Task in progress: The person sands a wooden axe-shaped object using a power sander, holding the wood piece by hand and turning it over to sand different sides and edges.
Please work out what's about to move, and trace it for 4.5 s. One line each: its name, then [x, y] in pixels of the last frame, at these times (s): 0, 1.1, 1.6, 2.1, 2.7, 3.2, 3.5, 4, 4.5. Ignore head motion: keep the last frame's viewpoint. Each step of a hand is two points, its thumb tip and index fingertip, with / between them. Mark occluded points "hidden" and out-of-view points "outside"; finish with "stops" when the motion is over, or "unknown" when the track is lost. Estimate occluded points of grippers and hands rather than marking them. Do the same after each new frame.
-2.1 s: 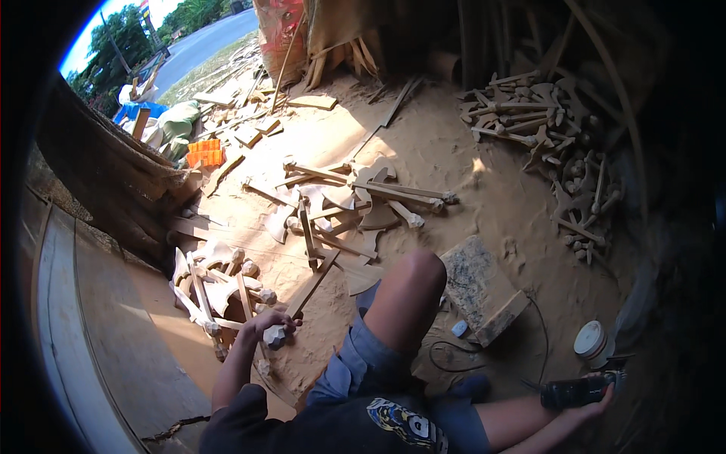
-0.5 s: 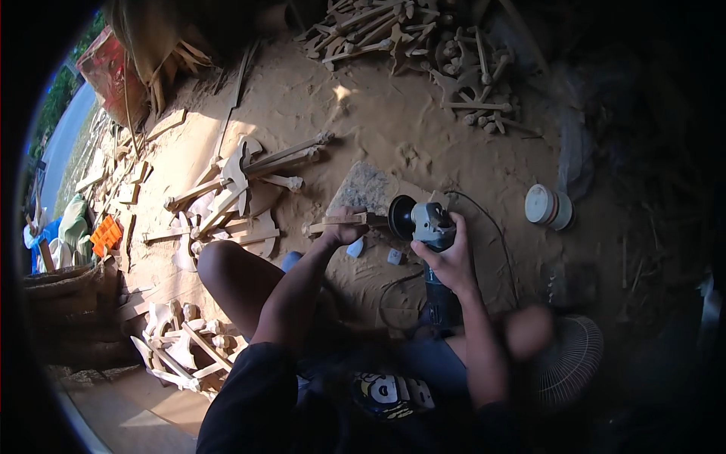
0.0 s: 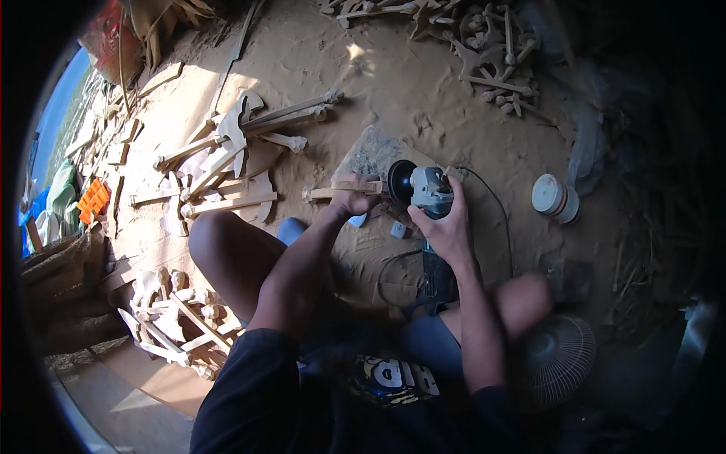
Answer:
wooden axe with knobbed handle: [349, 188] [350, 183] [348, 183] [363, 180] [324, 187] stops
blue and silver corded disc sander: [434, 218] [431, 218] [428, 215] [455, 219] [456, 230] [444, 227] stops
right hand: [413, 209]/[444, 176] [411, 210]/[442, 178] [406, 208]/[436, 174] [437, 212]/[473, 182] [437, 224]/[470, 185] [429, 227]/[457, 186] [430, 229]/[455, 187] [430, 224]/[460, 184] [431, 226]/[463, 185]

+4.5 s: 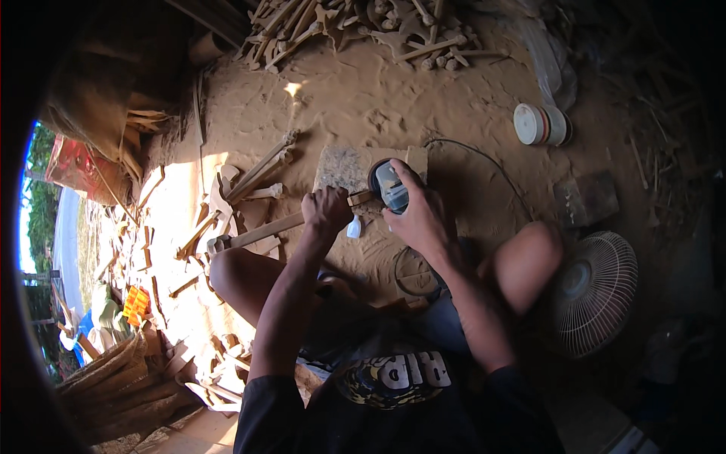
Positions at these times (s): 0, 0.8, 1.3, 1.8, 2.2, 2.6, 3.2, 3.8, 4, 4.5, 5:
wooden axe with knobbed handle: [299, 218] [297, 217] [294, 210] [361, 230] [377, 242] [374, 243] [374, 241] [370, 238] [371, 237] [369, 234] [251, 147]
blue and silver corded disc sander: [402, 202] [404, 207] [421, 202] [473, 186] [412, 208] [386, 216] [372, 196] [388, 216] [384, 216] [378, 179] [464, 169]
left hand: [340, 206]/[339, 202] [339, 204]/[336, 201] [335, 192]/[333, 193] [358, 197]/[356, 203] [385, 232]/[386, 234] [382, 224]/[388, 221] [383, 228]/[384, 227] [381, 225]/[384, 222] [382, 226]/[385, 223] [380, 230]/[379, 225] [242, 155]/[250, 129]
right hand: [388, 208]/[397, 158] [390, 216]/[398, 166] [408, 208]/[416, 162] [456, 177]/[486, 142] [396, 214]/[411, 163] [374, 227]/[376, 180] [361, 206]/[364, 157] [379, 230]/[379, 180] [376, 227]/[375, 178] [364, 188]/[369, 142] [446, 167]/[472, 125]

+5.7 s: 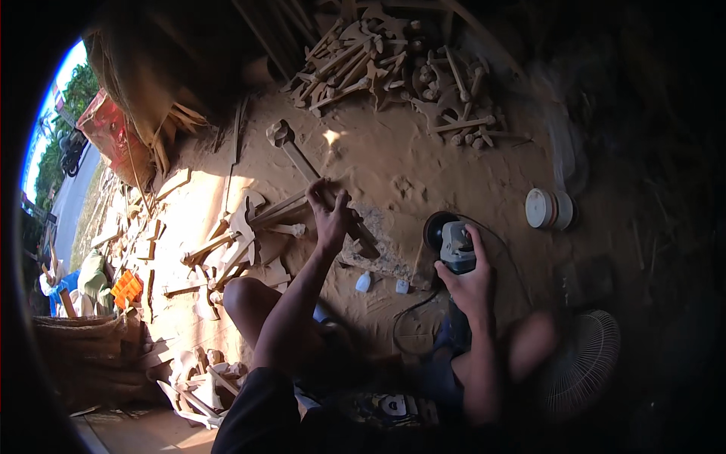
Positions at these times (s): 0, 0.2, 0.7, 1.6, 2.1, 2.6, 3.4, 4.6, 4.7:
wooden axe with knobbed handle: [328, 196] [319, 189] [337, 204] [337, 204] [335, 205] [337, 204] [355, 194] [361, 202] [360, 201]
blue and silver corded disc sander: [457, 264] [444, 267] [417, 270] [395, 265] [394, 263] [400, 271] [439, 250] [413, 252] [413, 252]
left hand: [346, 193]/[326, 183] [322, 171]/[301, 168] [337, 176]/[338, 190] [336, 176]/[339, 189] [334, 177]/[337, 189] [335, 176]/[337, 187] [350, 190]/[363, 203] [342, 202]/[346, 186] [342, 201]/[347, 186]
right hand: [442, 265]/[468, 227] [426, 270]/[452, 228] [402, 274]/[420, 234] [385, 270]/[398, 230] [383, 268]/[396, 226] [390, 278]/[402, 236] [425, 253]/[447, 215] [400, 243]/[414, 209] [399, 243]/[413, 208]

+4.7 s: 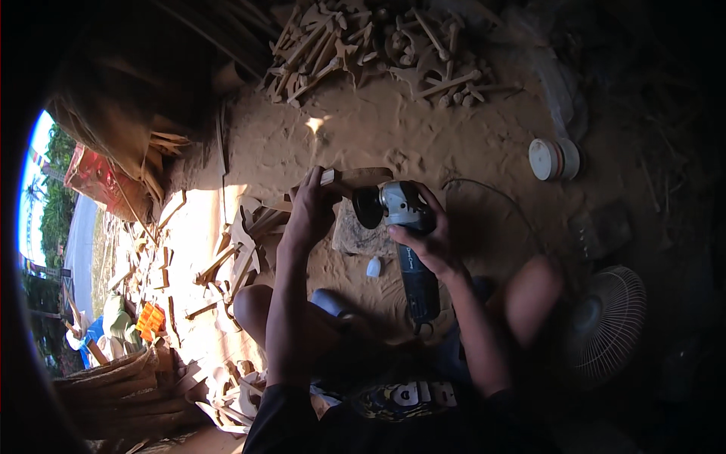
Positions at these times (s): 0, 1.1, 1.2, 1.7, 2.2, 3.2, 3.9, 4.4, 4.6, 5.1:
wooden axe with knobbed handle: [348, 188] [355, 198] [354, 200] [354, 201] [358, 199] [357, 195] [349, 192] [401, 260] [406, 267] [411, 241]
blue and silver corded disc sander: [411, 235] [418, 225] [415, 227] [426, 235] [436, 236] [454, 230] [494, 232] [521, 233] [520, 235] [480, 242]
left hand: [330, 192]/[330, 176] [331, 198]/[327, 170] [328, 199]/[323, 170] [323, 203]/[318, 171] [322, 199]/[322, 173] [342, 190]/[321, 162] [324, 177]/[302, 164] [409, 270]/[396, 238] [414, 335]/[394, 313] [370, 273]/[371, 280]
right hand: [393, 229]/[404, 187] [399, 217]/[411, 178] [399, 215]/[410, 181] [409, 224]/[419, 195] [419, 226]/[433, 201] [439, 216]/[461, 191] [485, 213]/[513, 191] [516, 215]/[543, 194] [517, 217]/[544, 196] [463, 234]/[489, 200]

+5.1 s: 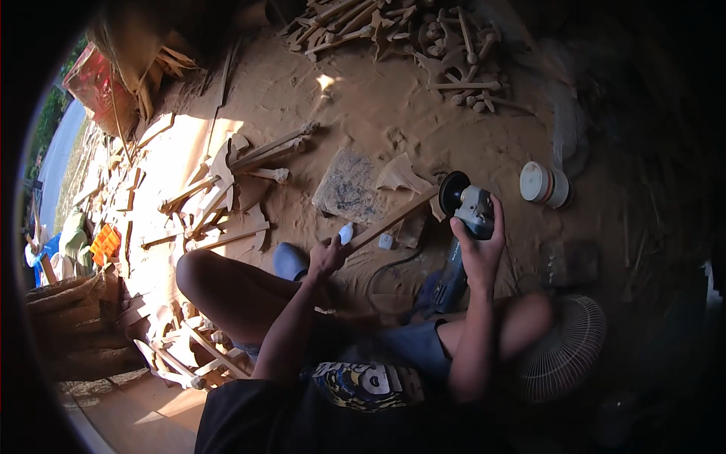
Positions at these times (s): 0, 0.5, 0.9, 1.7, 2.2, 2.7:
blue and silver corded disc sander: [468, 233] [375, 251] [374, 250] [450, 208] [359, 247] [389, 236]
left hand: [343, 239]/[341, 246] [351, 267]/[336, 263] [329, 248]/[337, 259] [327, 248]/[327, 261] stops
right hand: [456, 220]/[487, 196] [369, 260]/[366, 220] [369, 259]/[365, 221] [438, 205]/[450, 174] [357, 257]/[349, 218] [385, 245]/[383, 207]

